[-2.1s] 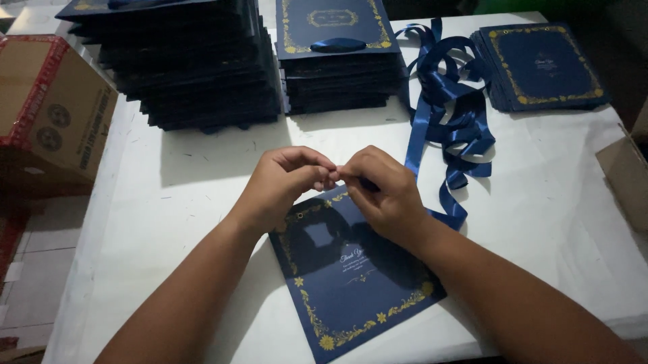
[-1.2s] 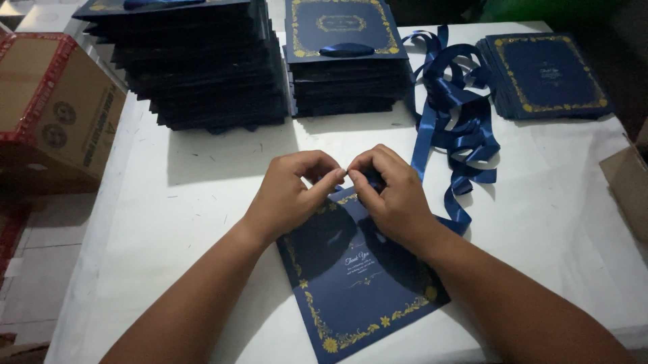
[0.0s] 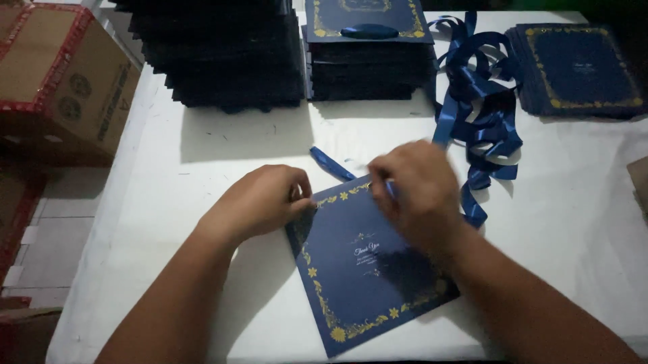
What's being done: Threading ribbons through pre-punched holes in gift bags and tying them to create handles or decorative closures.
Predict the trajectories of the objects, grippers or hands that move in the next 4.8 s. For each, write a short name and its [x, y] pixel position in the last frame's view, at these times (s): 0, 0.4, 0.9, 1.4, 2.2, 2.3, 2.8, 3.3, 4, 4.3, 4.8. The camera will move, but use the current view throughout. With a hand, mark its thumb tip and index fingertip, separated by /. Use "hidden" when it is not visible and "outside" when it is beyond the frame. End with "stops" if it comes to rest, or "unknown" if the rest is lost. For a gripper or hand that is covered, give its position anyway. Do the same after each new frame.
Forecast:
navy gift bag with gold floral border: [369, 261] [394, 237] [391, 238] [390, 238] [391, 234] [389, 235] [385, 240] [364, 262] [367, 267] [361, 260] [354, 263]
blue satin ribbon: [391, 188] [428, 175] [424, 174] [423, 173] [429, 171] [427, 170] [417, 175] [324, 202] [356, 209] [352, 203] [348, 196]
left hand: [310, 201]/[306, 198] [341, 188]/[338, 184] [337, 190]/[340, 186] [339, 189]/[344, 184] [324, 173]/[344, 180] [324, 178]/[347, 183] [340, 196]/[343, 186] [268, 130]/[270, 118] [310, 179]/[287, 192] [316, 169]/[304, 170] [315, 157]/[294, 166]
right hand: [369, 169]/[369, 169] [347, 188]/[352, 184] [353, 190]/[355, 191] [353, 194]/[357, 197] [351, 187]/[355, 187] [351, 193]/[356, 191] [344, 201]/[346, 200] [327, 226]/[327, 191] [364, 181]/[375, 179] [369, 161]/[380, 159] [373, 136]/[388, 148]

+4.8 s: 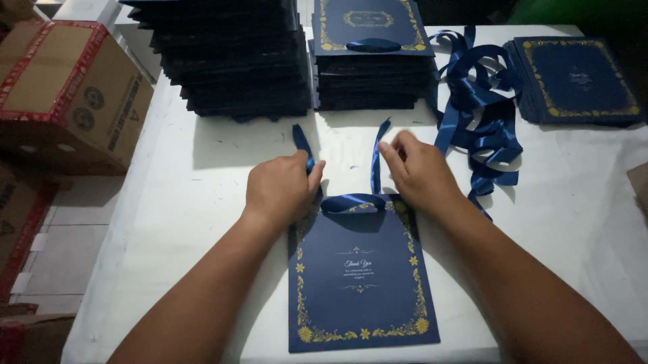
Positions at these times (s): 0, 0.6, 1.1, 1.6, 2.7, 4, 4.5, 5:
blue satin ribbon: [353, 204] [351, 209] [351, 210] [349, 211] [342, 153] [339, 159] [349, 165] [342, 163]
left hand: [322, 166]/[301, 175] [322, 176]/[312, 176] [308, 152]/[298, 159] [344, 162]/[303, 168] [338, 139]/[347, 139] [347, 143]/[342, 140] [320, 127]/[338, 127] [336, 148]/[345, 132]
right hand: [377, 147]/[391, 158] [369, 181]/[379, 182] [382, 145]/[386, 163] [355, 141]/[377, 162] [343, 156]/[349, 140] [334, 163]/[334, 155] [346, 147]/[341, 149] [342, 156]/[336, 159]

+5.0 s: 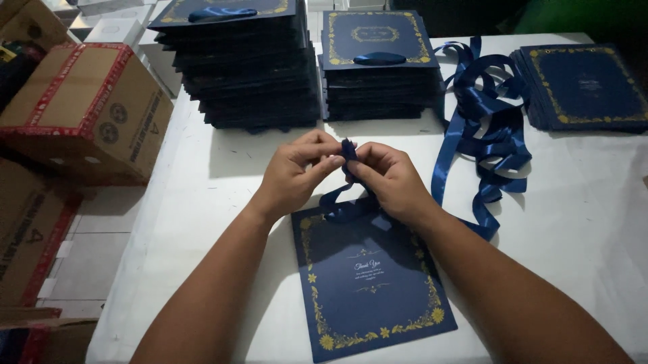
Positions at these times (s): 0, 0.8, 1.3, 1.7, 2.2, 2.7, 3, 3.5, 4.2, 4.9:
navy gift bag with gold floral border: [371, 274] [371, 274] [371, 274] [371, 275] [372, 275] [375, 269] [376, 265] [373, 243] [363, 252] [361, 253]
blue satin ribbon: [349, 172] [345, 177] [351, 179] [344, 170] [343, 168] [344, 169] [340, 157] [347, 153] [335, 178] [343, 167]
left hand: [343, 158]/[351, 142] [348, 167]/[354, 156] [349, 159]/[355, 155] [339, 148]/[350, 149] [338, 145]/[348, 142] [325, 136]/[340, 136] [319, 131]/[334, 130] [328, 134]/[333, 133] [327, 178]/[322, 127] [342, 167]/[312, 96]
right hand: [349, 165]/[343, 168] [342, 174]/[339, 179] [333, 190]/[346, 172] [347, 167]/[343, 173] [343, 166]/[336, 170] [345, 161]/[342, 160] [350, 165]/[351, 153] [348, 164]/[355, 162] [342, 178]/[347, 179] [351, 167]/[352, 173]

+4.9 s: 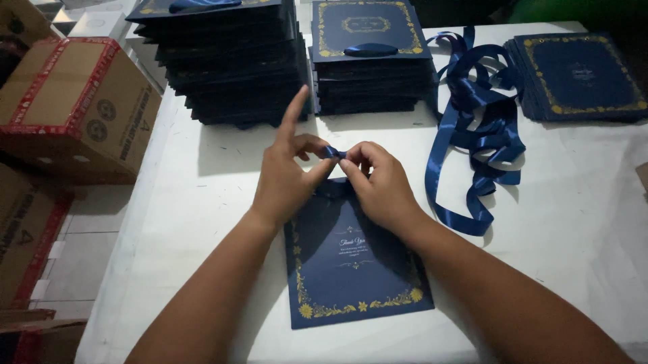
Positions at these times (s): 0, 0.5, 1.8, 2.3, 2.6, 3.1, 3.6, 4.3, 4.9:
blue satin ribbon: [334, 162] [335, 162] [353, 161] [355, 168] [353, 168] [341, 169] [338, 152] [350, 148] [359, 172]
left hand: [334, 162]/[300, 89] [333, 159]/[321, 97] [348, 161]/[339, 121] [350, 162]/[352, 146] [347, 172]/[349, 156] [338, 153]/[345, 155] [326, 140]/[334, 143] [355, 173]/[361, 138] [348, 170]/[357, 172]
right hand: [343, 161]/[344, 168] [343, 161]/[337, 158] [350, 156]/[352, 150] [352, 161]/[354, 154] [351, 167]/[351, 160] [349, 162]/[355, 151] [347, 155]/[338, 149] [349, 152]/[352, 151] [349, 161]/[349, 155]

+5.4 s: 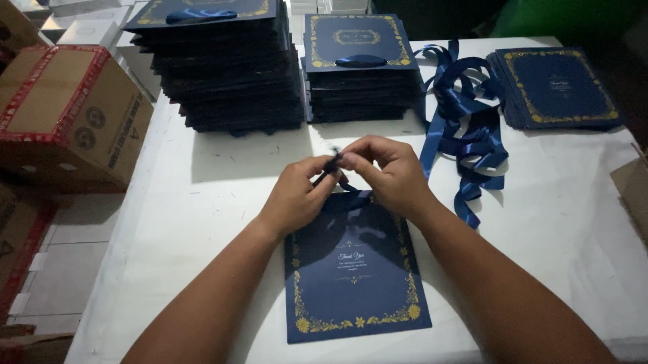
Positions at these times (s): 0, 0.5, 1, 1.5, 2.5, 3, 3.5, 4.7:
navy gift bag with gold floral border: [353, 262] [354, 263] [352, 263] [351, 263] [417, 280] [411, 270] [450, 280] [371, 254]
blue satin ribbon: [342, 180] [339, 175] [345, 196] [343, 195] [445, 290] [433, 290] [483, 270] hidden
left hand: [341, 170]/[346, 171] [339, 174]/[340, 184] [340, 172]/[346, 176] [343, 168]/[349, 175] outside/[404, 339] [373, 334]/[391, 308] [381, 279]/[387, 267] [381, 231]/[374, 175]
right hand: [345, 155]/[338, 155] [326, 183]/[333, 161] [351, 170]/[348, 167] [358, 162]/[353, 158] [458, 304]/[450, 269] [461, 355]/[459, 235] [486, 322]/[640, 227] [473, 142]/[495, 134]

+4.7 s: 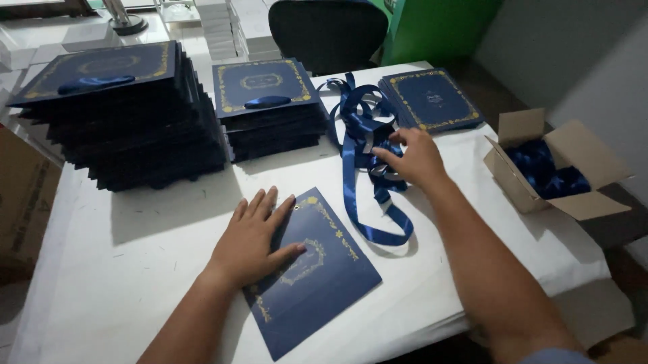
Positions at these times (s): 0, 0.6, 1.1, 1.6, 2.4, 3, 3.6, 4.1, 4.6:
blue satin ribbon: [385, 197] [405, 117] [288, 222] [293, 203] [352, 176] [355, 183] stops
left hand: [308, 245]/[294, 197] [304, 247]/[287, 187] [292, 232]/[289, 211] [266, 210]/[260, 207] [287, 218]/[278, 221] [265, 200]/[263, 188] [270, 209]/[273, 201] [271, 214]/[276, 206] [269, 216]/[276, 211]
right hand: [374, 153]/[390, 143] [427, 84]/[433, 83] [301, 227]/[299, 223] [305, 214]/[306, 202] [273, 217]/[260, 191] [282, 206]/[279, 200] [281, 205]/[280, 205] [283, 214]/[275, 210] [281, 215]/[281, 218]

